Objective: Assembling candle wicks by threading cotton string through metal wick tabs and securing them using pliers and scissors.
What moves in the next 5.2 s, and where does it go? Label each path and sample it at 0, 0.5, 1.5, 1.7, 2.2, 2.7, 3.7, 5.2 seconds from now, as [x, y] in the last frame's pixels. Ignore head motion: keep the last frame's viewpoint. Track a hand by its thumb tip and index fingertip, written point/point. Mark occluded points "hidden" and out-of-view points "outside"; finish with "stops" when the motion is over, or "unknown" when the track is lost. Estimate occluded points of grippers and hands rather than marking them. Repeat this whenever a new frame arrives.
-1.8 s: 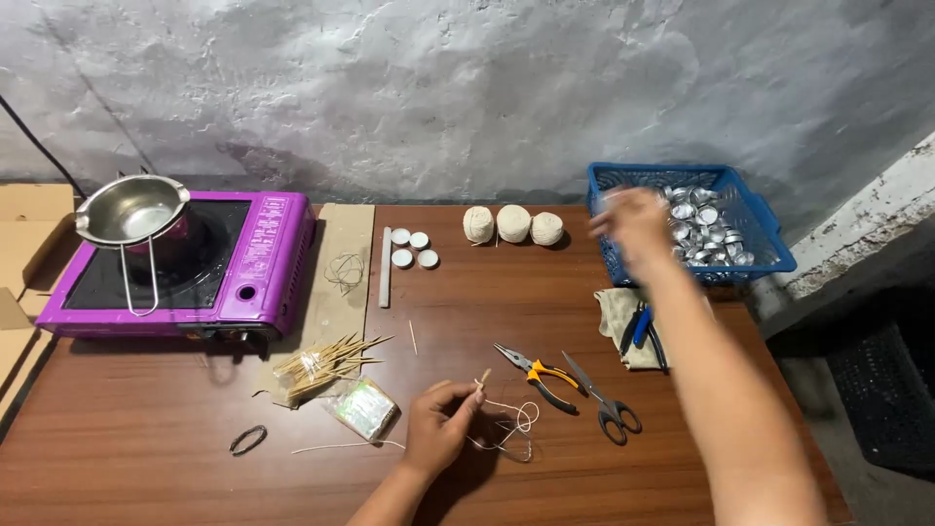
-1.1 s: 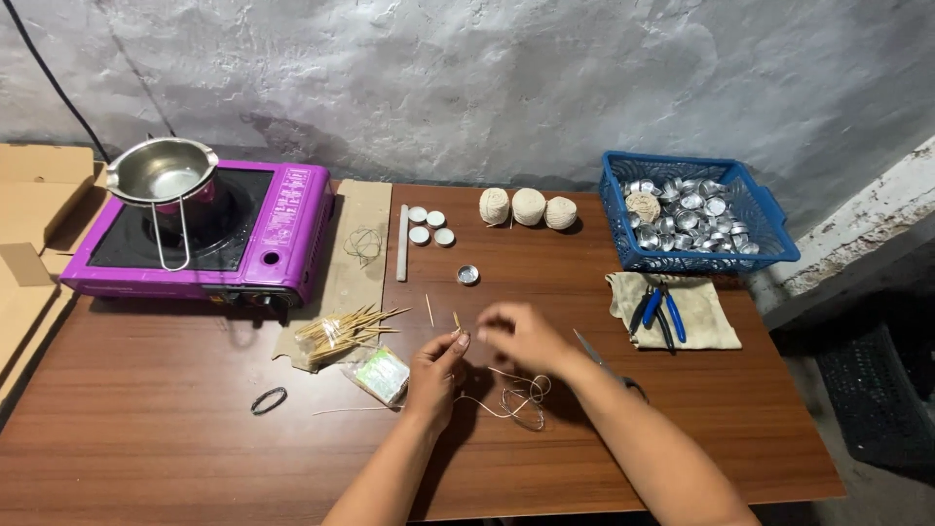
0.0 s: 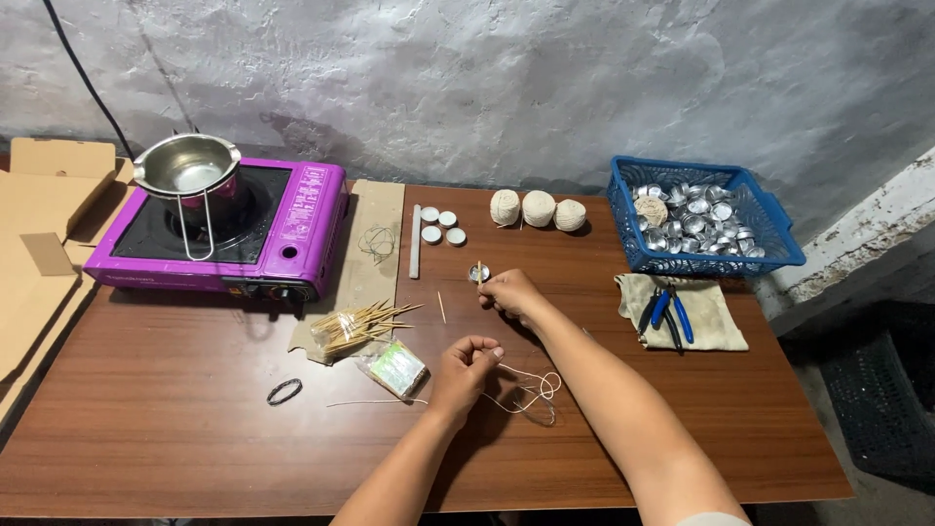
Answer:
coil of thin wire: [535, 408] [535, 408] [535, 408] [535, 408] [525, 389] [523, 395] [529, 400] [538, 391]
left hand: [500, 351]/[496, 344] [499, 351]/[495, 345] [507, 361]/[516, 357] [502, 355]/[513, 352] [507, 359]/[518, 351] [513, 368]/[509, 346] [519, 376]/[516, 380] [437, 314]/[425, 312]
right hand: [480, 291]/[479, 297] [482, 288]/[484, 298] [554, 329]/[542, 326] [565, 331]/[543, 334] [552, 322]/[544, 321] [577, 306]/[565, 308] [572, 302]/[574, 291] [589, 299]/[590, 289]

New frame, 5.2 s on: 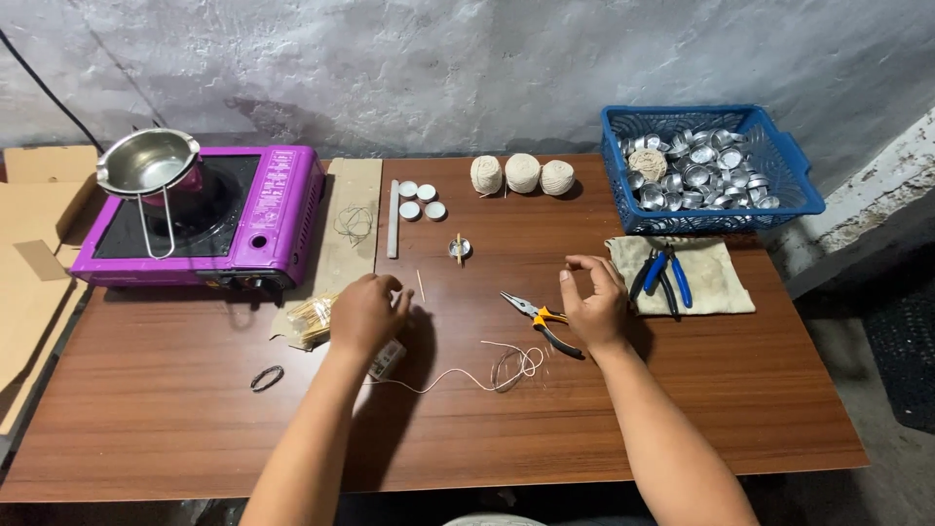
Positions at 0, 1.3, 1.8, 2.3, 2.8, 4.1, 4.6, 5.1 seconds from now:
coil of thin wire: [513, 368] [513, 368] [513, 368] [513, 368] [513, 368] [513, 368] [500, 379] [586, 364]
single wooden toothpick: [421, 286] [386, 300] [401, 326] stops
left hand: [408, 295]/[398, 293] [365, 291]/[364, 287] [361, 299]/[365, 286] [366, 255]/[372, 253] [461, 314]/[462, 295] [456, 332]/[466, 314] [485, 368]/[478, 386] [479, 374]/[494, 379]
right hand: [566, 270]/[566, 260] [553, 278]/[555, 264] [552, 279]/[554, 266] [550, 280]/[553, 265] [541, 288]/[537, 277] [535, 367]/[560, 338] [502, 398]/[514, 344] [558, 372]/[555, 343]

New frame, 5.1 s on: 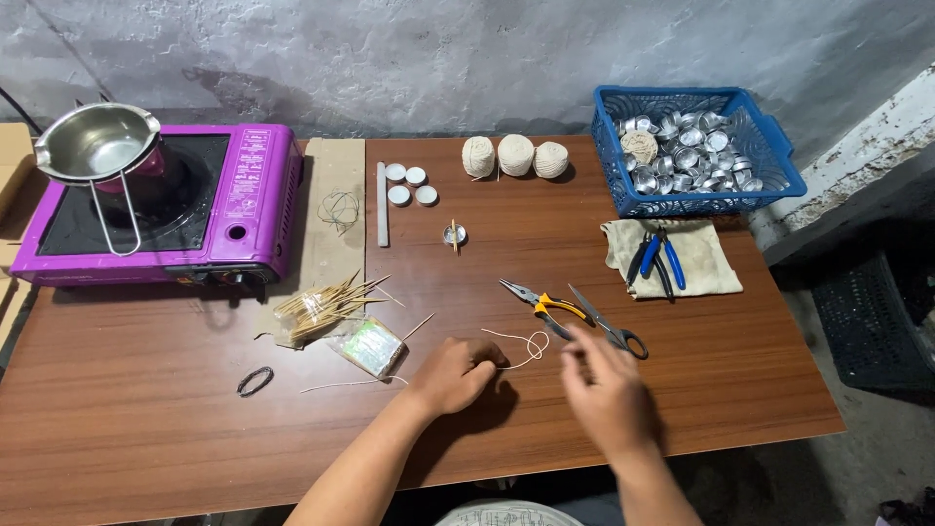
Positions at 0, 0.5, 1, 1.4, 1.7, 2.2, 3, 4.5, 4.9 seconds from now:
length of white cotton string: [514, 364] [513, 366] [513, 366] [483, 368] [488, 365] stops
coil of thin wire: [594, 350] [669, 332] [679, 342] stops
pair of wooden toothpicks: hidden hidden hidden hidden [470, 336] [475, 327] [488, 332] stops
left hand: [489, 365]/[502, 369] [478, 351]/[494, 333] [466, 345]/[470, 282] [455, 358]/[454, 283] [473, 371]/[454, 287] [484, 371]/[466, 289] [482, 342]/[486, 331] [498, 345]/[494, 332] [491, 337]/[489, 326]
right hand: [570, 360]/[566, 331] [672, 348]/[669, 330] [599, 344]/[599, 317] [472, 338]/[466, 328] [479, 333]/[471, 325] [478, 330]/[468, 324] [505, 317]/[499, 304] [501, 320]/[495, 327] [500, 319]/[493, 324]

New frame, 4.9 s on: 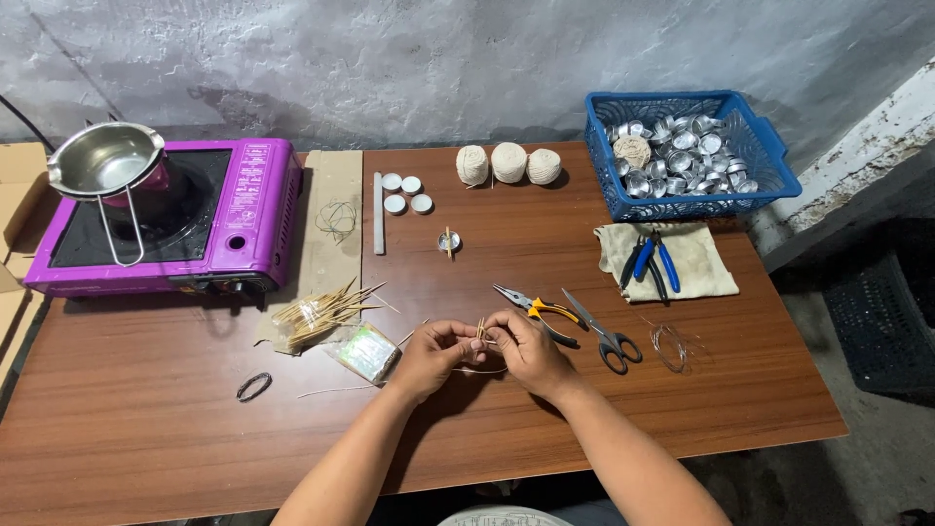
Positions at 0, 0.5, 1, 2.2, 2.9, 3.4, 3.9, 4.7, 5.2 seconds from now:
black-handled scissors: [603, 336] [603, 336] [603, 336] [603, 336] [603, 336] [603, 336] [603, 336] [618, 341] [549, 411]
right hand: [490, 326]/[484, 331] [483, 333]/[484, 322] [482, 334]/[481, 336] [486, 327]/[480, 330] [487, 333]/[478, 328] [485, 333]/[480, 327] [588, 322]/[580, 302] [619, 361]/[617, 333] [547, 427]/[507, 405]

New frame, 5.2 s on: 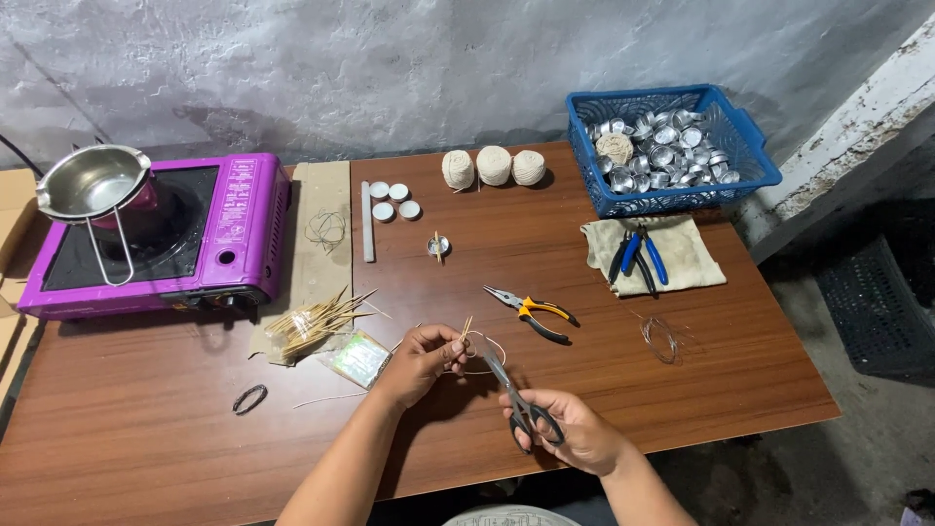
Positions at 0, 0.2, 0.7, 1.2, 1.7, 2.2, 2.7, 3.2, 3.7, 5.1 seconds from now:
length of white cotton string: [481, 371] [480, 373] [481, 372] [486, 372] [487, 372] [486, 371] [485, 371] [483, 371] [483, 371] [485, 350]
coil of thin wire: [659, 338] [659, 338] [659, 338] [659, 338] [659, 338] [646, 339] [631, 340] [613, 342] [603, 342] [602, 340]
black-handled scissors: [517, 399] [515, 398] [509, 390] [522, 373] [592, 346] [589, 354] stops
pair of wooden toothpicks: [466, 330] [467, 333] [468, 334] [464, 328] [462, 324] [464, 325] [465, 325] [476, 333] [484, 343] [492, 348]
left hand: [462, 348]/[465, 350] [465, 349]/[466, 352] [464, 349]/[467, 352] [461, 346]/[462, 348] [462, 339]/[463, 343] [468, 340]/[469, 339] [467, 339]/[469, 340] [477, 348]/[479, 347] [484, 355]/[486, 355] [484, 365]/[486, 358]
right hand: [539, 424]/[501, 404] [534, 420]/[495, 401] [521, 411]/[495, 392] [528, 408]/[515, 372] [594, 370]/[592, 353] [630, 321]/[639, 302] [626, 311]/[626, 305] [521, 348]/[515, 341] [500, 358]/[491, 337] [510, 364]/[487, 347]

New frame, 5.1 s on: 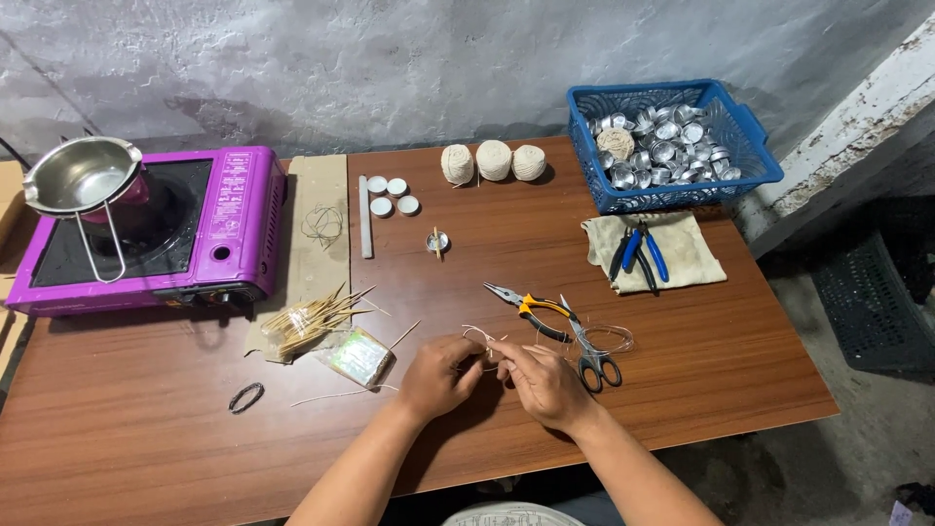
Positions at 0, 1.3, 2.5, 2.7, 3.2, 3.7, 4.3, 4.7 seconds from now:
pair of wooden toothpicks: [494, 346] [503, 352] [510, 353] [511, 353] [514, 355] [506, 366] [502, 364] [506, 352]
left hand: [486, 363]/[488, 356] [485, 366]/[484, 365] [493, 368]/[493, 365] [491, 367]/[493, 365] [492, 373]/[497, 367] [493, 355]/[492, 344] [506, 372]/[505, 361] [511, 372]/[514, 366]
right hand: [512, 362]/[488, 345] [506, 359]/[494, 343] [505, 359]/[499, 358] [504, 357]/[498, 355] [510, 358]/[506, 360] [504, 363]/[501, 367] [501, 371]/[503, 374] [507, 354]/[511, 362]

